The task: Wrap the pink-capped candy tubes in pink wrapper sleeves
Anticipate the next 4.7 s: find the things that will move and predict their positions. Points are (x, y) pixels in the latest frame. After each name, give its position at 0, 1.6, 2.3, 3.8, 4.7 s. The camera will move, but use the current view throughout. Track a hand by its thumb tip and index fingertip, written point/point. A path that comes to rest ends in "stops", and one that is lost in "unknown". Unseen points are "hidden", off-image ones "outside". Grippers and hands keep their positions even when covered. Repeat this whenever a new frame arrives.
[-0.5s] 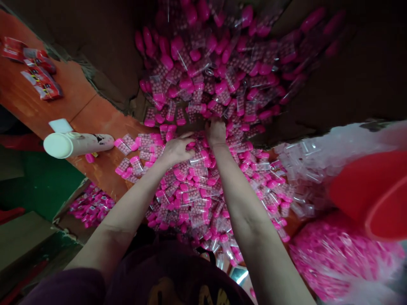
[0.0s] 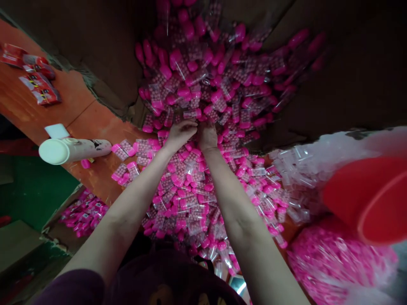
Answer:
bunch of clear candy tubes: hidden hidden (198, 147) outside outside
left hand: (194, 130)/(197, 127) (201, 132)/(206, 118) (190, 138)/(204, 136) outside outside

